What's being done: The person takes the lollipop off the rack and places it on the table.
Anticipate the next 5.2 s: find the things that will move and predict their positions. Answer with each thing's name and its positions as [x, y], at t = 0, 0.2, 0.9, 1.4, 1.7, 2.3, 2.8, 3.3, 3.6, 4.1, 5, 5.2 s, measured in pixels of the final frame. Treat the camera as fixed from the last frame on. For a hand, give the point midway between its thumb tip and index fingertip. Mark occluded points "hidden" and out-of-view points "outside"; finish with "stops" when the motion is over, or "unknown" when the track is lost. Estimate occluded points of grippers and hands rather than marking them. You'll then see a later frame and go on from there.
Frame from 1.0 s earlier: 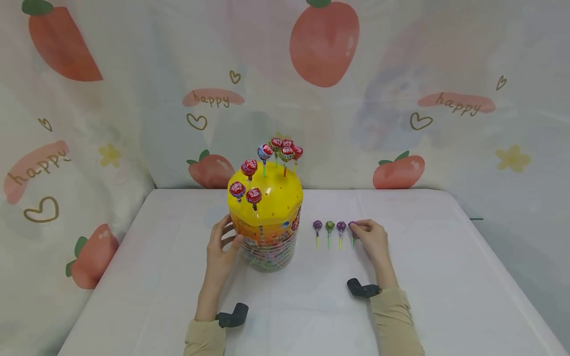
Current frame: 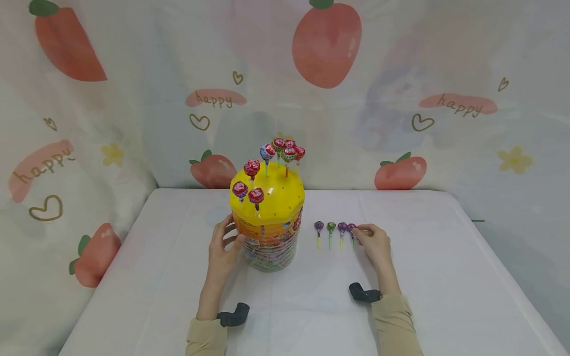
dark red lollipop with yellow stick: [256, 198] [256, 198] [256, 198] [256, 198] [256, 198] [256, 198] [256, 198] [254, 197] [254, 197] [268, 193] [323, 210] [334, 210]
right hand: [366, 228] [367, 227] [374, 213] [357, 206] [332, 202] [292, 199] [270, 199] [266, 198] [266, 197] [280, 194] [334, 210] [345, 208]

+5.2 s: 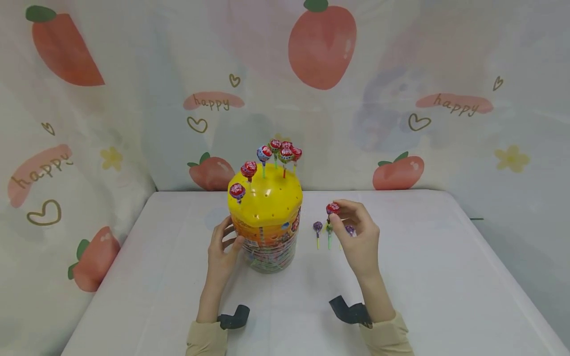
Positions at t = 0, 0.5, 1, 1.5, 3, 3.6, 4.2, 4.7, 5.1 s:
dark red lollipop with yellow stick: [332, 211] [357, 207] [363, 213] [361, 222] [359, 231] stops
right hand: [342, 208] [368, 204] [372, 209] [370, 217] [370, 227] [377, 224] [375, 213] [351, 201] [329, 186]

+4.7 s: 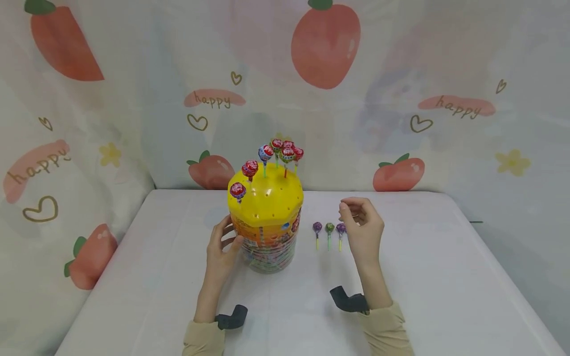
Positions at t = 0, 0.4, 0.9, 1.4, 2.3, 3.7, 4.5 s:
green lollipop with red stick: [288, 156] [288, 156] [288, 156] [289, 155] [287, 153] [333, 186] [344, 212]
right hand: [352, 202] [331, 187] [310, 167] [300, 159] [297, 155] [343, 184] [356, 210]

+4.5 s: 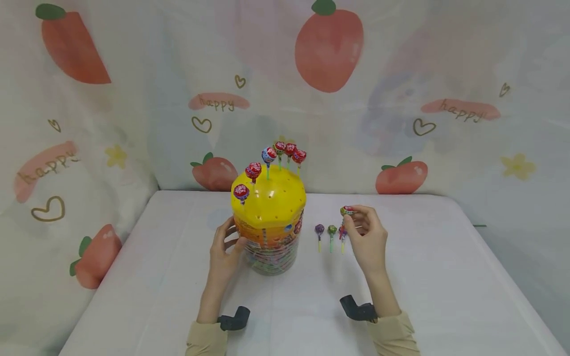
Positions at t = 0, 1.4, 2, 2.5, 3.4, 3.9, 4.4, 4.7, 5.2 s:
green lollipop with red stick: [346, 215] [377, 228] [374, 232] stops
right hand: [358, 212] [388, 223] [384, 227] [383, 231] [390, 232] [384, 219] [366, 203] [353, 190] [326, 171]

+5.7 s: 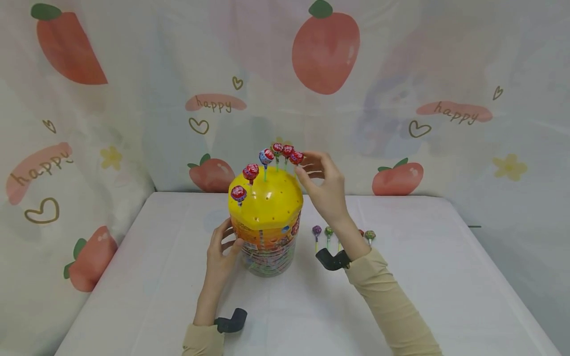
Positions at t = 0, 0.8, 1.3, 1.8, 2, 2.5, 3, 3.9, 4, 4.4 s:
red lollipop with yellow stick: [297, 159] [296, 157] [296, 157] [305, 149] [309, 155] [319, 184] [327, 210] [328, 230] [327, 230] [322, 242]
right hand: [310, 161] [307, 158] [306, 158] [316, 149] [319, 155] [330, 183] [336, 209] [337, 229] [338, 229] [333, 239]

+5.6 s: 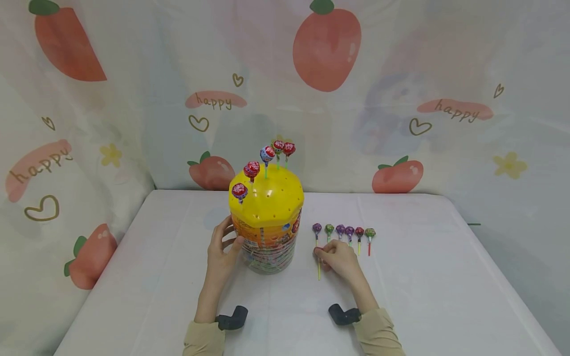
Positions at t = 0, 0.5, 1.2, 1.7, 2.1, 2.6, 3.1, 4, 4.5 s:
red lollipop with green stick: [289, 149] [289, 149] [289, 149] [289, 149] [289, 149] [289, 149] [289, 149] [291, 145] [304, 146]
right hand: [328, 251] [330, 251] [335, 237] [327, 218] [324, 192] [315, 167] [303, 151] [299, 146] [311, 148]

